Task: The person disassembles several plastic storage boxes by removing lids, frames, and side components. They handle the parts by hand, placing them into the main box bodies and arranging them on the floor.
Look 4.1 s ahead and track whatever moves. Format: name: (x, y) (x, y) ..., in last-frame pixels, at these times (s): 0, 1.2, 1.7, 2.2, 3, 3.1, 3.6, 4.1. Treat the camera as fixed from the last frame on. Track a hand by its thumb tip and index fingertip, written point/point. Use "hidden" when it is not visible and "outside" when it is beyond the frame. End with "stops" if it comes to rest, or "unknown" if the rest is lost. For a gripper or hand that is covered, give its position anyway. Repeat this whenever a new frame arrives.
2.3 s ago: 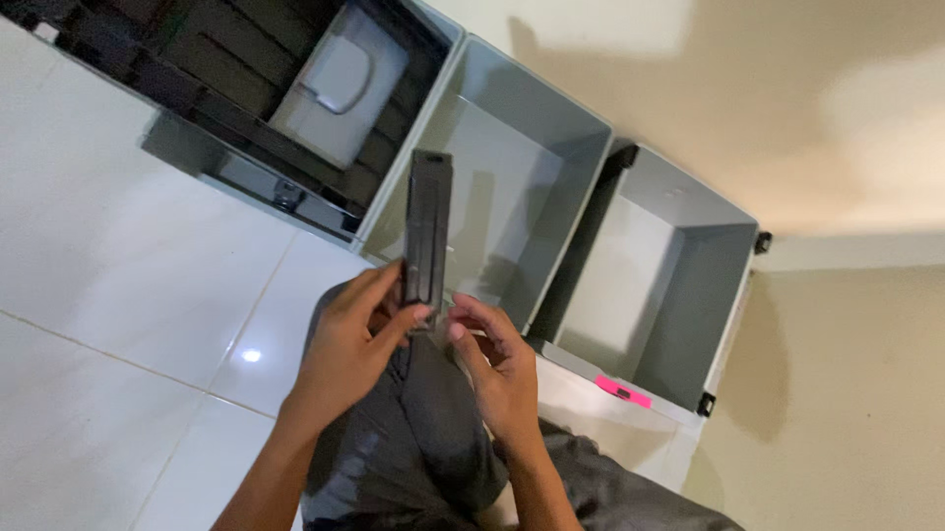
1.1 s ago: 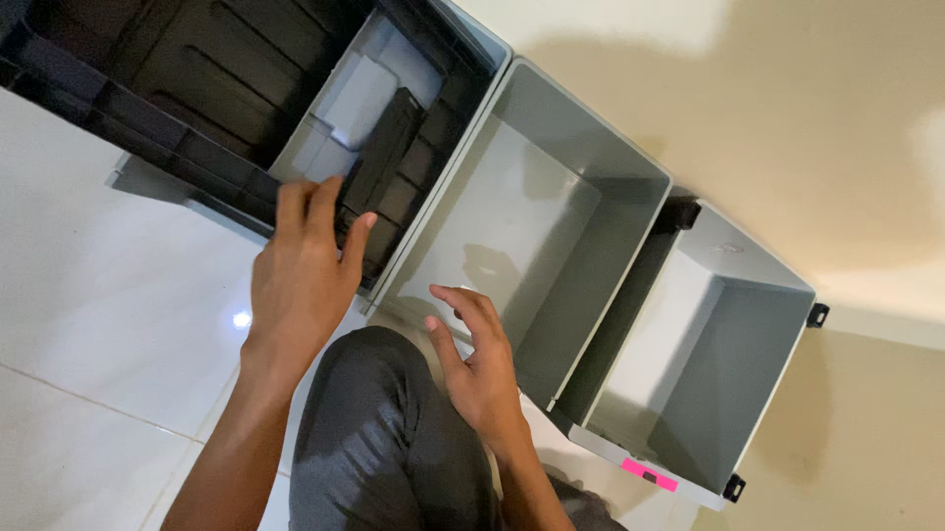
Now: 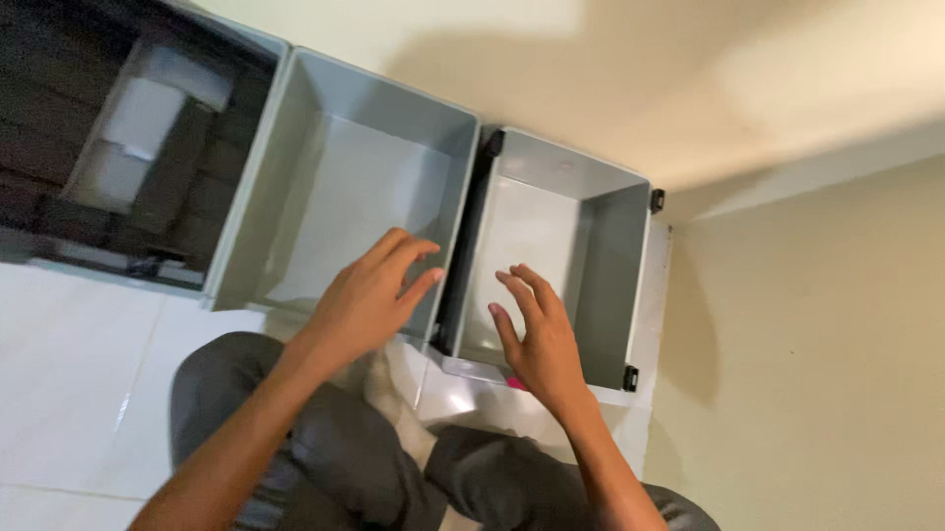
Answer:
black plastic support post: (490, 149) (490, 149) (484, 132) (485, 129) (482, 118) (481, 114) (456, 95) (459, 331)
left hand: (439, 275)/(432, 251) (480, 153)/(480, 121) (481, 149)/(481, 120) (480, 147)/(480, 119) (480, 136)/(482, 105) (478, 132)/(479, 101) (414, 75)/(416, 40) (422, 261)/(459, 241)
right hand: (493, 309)/(502, 274) (525, 172)/(538, 126) (525, 172)/(538, 124) (528, 171)/(540, 123) (526, 171)/(538, 122) (525, 170)/(538, 120) (512, 184)/(526, 153) (499, 377)/(452, 362)

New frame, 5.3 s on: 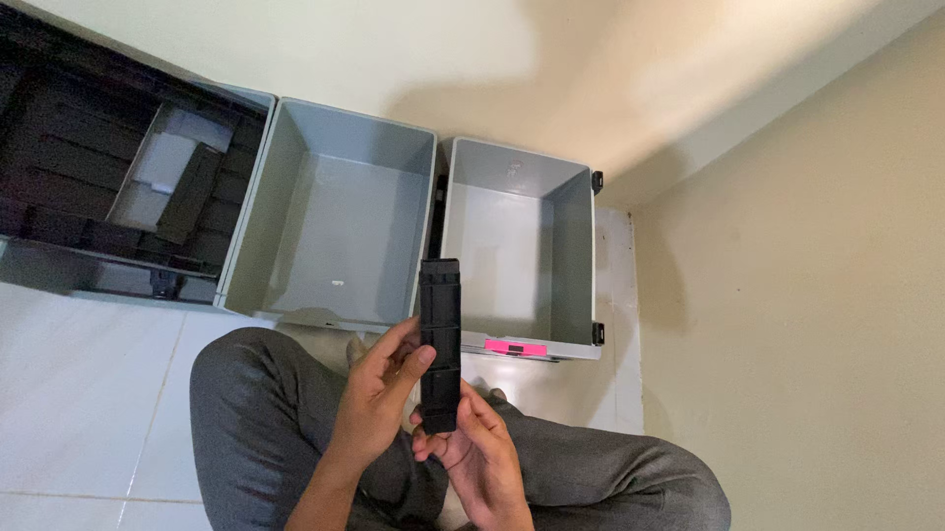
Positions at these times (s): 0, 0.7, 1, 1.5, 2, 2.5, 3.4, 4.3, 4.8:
black plastic support post: (440, 345) (432, 317) (423, 325) (411, 327) (376, 294) (239, 238) (135, 193) stops
left hand: (426, 352)/(432, 321) (436, 366)/(418, 311) (414, 358)/(405, 308) (398, 359)/(393, 311) (378, 354)/(364, 305) (252, 293)/(230, 259) (147, 232)/(120, 223) (253, 260)/(234, 237) (425, 327)/(415, 304)
right hand: (468, 396)/(432, 376) (431, 397)/(448, 355) (435, 397)/(446, 355) (422, 397)/(431, 353) (393, 363)/(402, 324) (293, 315)/(293, 282) (227, 278)/(223, 257) (315, 292)/(312, 265) (479, 346)/(475, 318)

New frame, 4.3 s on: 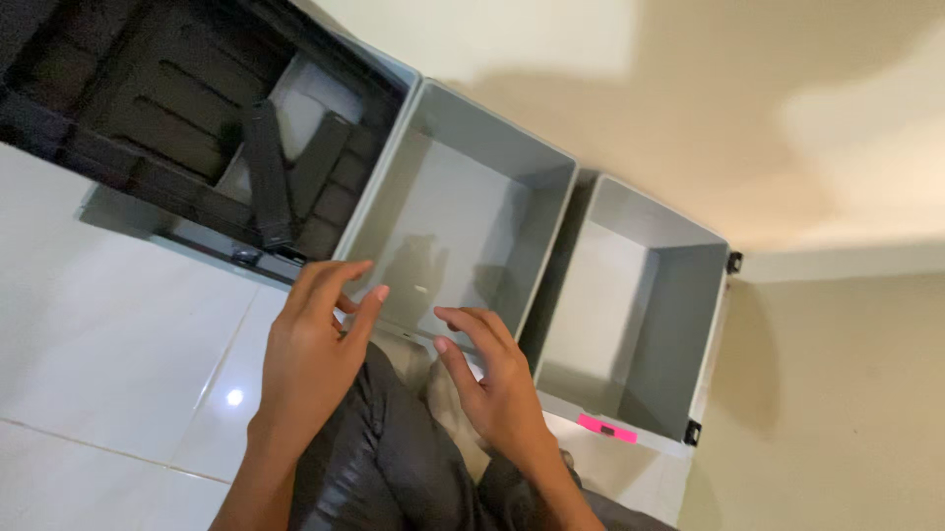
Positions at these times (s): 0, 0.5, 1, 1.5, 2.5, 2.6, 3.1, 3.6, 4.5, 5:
black plastic support post: (692, 434) (692, 434) (692, 434) (692, 434) (699, 463) stops
left hand: (382, 296)/(365, 263) (547, 411)/(536, 374) (641, 476)/(632, 447) (658, 484)/(652, 434) (673, 484)/(673, 428) (674, 479)/(667, 429) (680, 472)/(672, 432) (689, 474)/(685, 437) (682, 478)/(683, 436) (692, 482)/(687, 438)
right hand: (439, 345)/(440, 311) (602, 448)/(602, 413) (713, 471)/(710, 439) (680, 476)/(686, 434) (681, 474)/(683, 441) (682, 473)/(685, 440) (678, 471)/(683, 435) (675, 473)/(676, 436) stops

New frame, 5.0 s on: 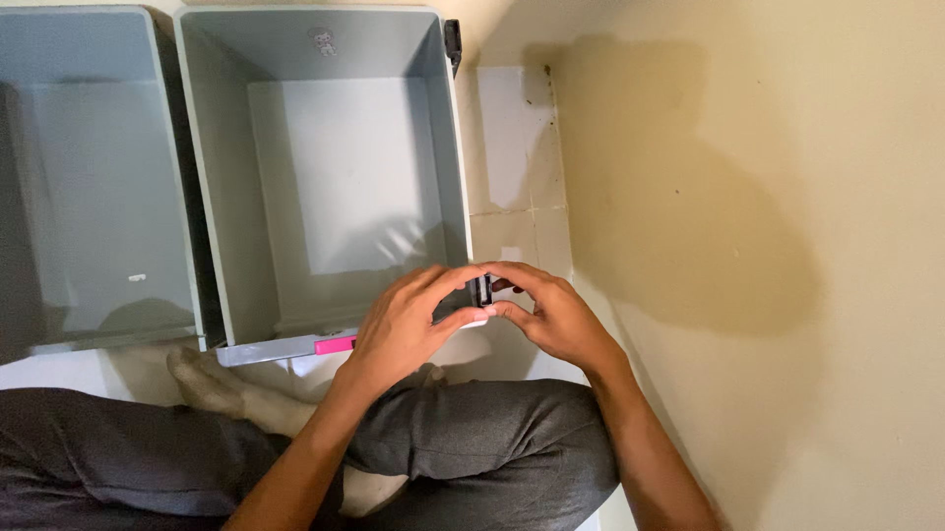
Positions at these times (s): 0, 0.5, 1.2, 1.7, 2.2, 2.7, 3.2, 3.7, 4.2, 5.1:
black plastic support post: (483, 291) (515, 279) (198, 360) (63, 388) (25, 401) (27, 407) (16, 393) outside outside outside
left hand: (489, 317)/(479, 268) (477, 327)/(465, 271) (259, 368)/(249, 302) (135, 382)/(126, 306) (103, 401)/(87, 317) (107, 409)/(85, 327) (118, 402)/(81, 328) (94, 399)/(114, 329) (49, 403)/(96, 340) outside
right hand: (490, 307)/(484, 264) (516, 285)/(544, 242) (312, 360)/(315, 300) (203, 420)/(214, 347) (182, 427)/(195, 351) (185, 430)/(195, 357) (176, 444)/(187, 355) (144, 451)/(125, 385) (151, 432)/(141, 371) (3, 355)/outside

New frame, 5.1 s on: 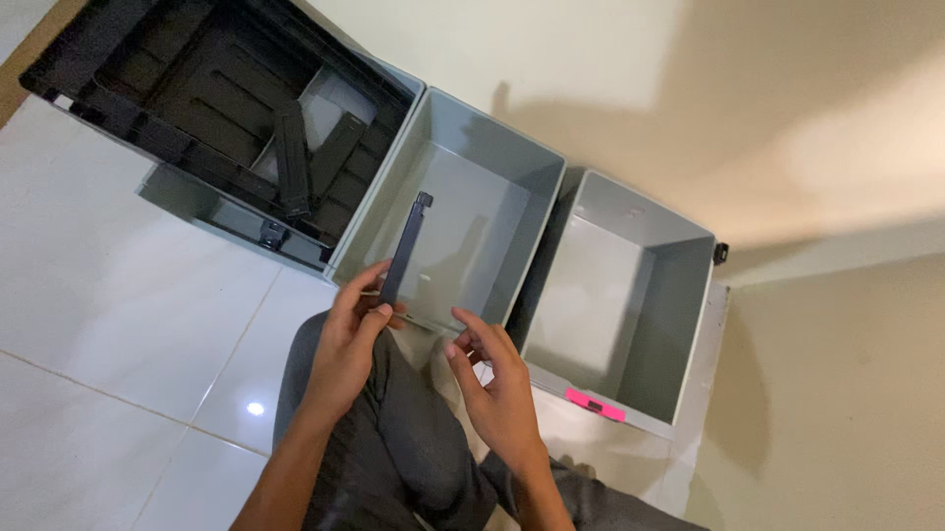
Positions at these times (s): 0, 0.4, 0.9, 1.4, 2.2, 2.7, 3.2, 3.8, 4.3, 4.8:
black plastic support post: (405, 254) (356, 162) (347, 135) (352, 124) (374, 140) stops
black plastic support post: (721, 254) (721, 254) (721, 254) (721, 254) (721, 254) (721, 254) (721, 254) (693, 263) (685, 265) (707, 266)
left hand: (387, 305)/(392, 265) (355, 212)/(341, 180) (358, 172)/(341, 148) (365, 175)/(339, 140) (528, 326)/(525, 299) (635, 351)/(633, 327) (662, 295)/(668, 266) (675, 300)/(675, 257) stops
right hand: (448, 351)/(455, 312) (421, 281)/(423, 252) (404, 237)/(405, 213) (412, 241)/(413, 218) (592, 357)/(599, 331) (690, 382)/(694, 358) (682, 293)/(685, 274) (657, 284)/(666, 261) (651, 286)/(663, 264) (666, 285)/(678, 260)

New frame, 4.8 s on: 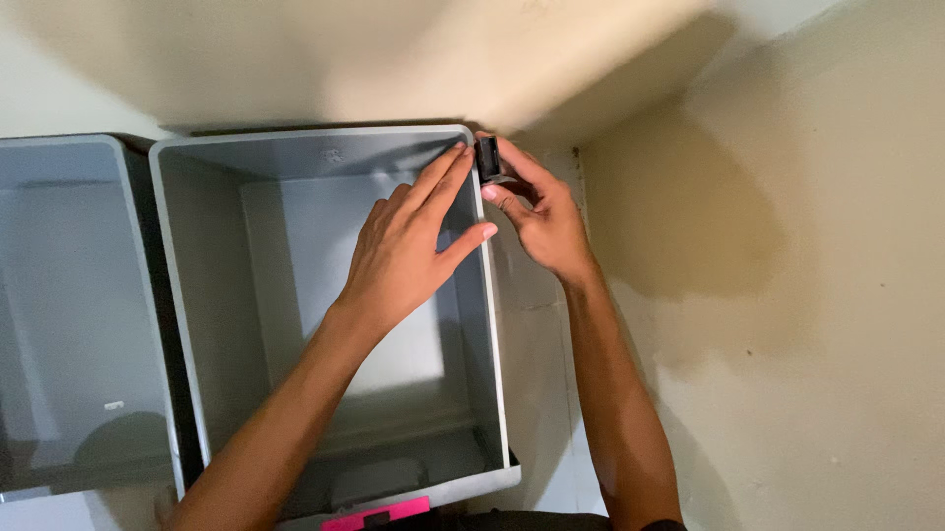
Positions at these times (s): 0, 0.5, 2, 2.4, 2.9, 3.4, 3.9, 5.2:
black plastic support post: (489, 161) (501, 188) outside outside outside hidden outside hidden
left hand: (488, 233)/(462, 154) (457, 220)/(457, 178) outside outside outside outside outside outside
right hand: (486, 190)/(487, 138) (502, 203)/(510, 131) outside outside outside outside outside outside

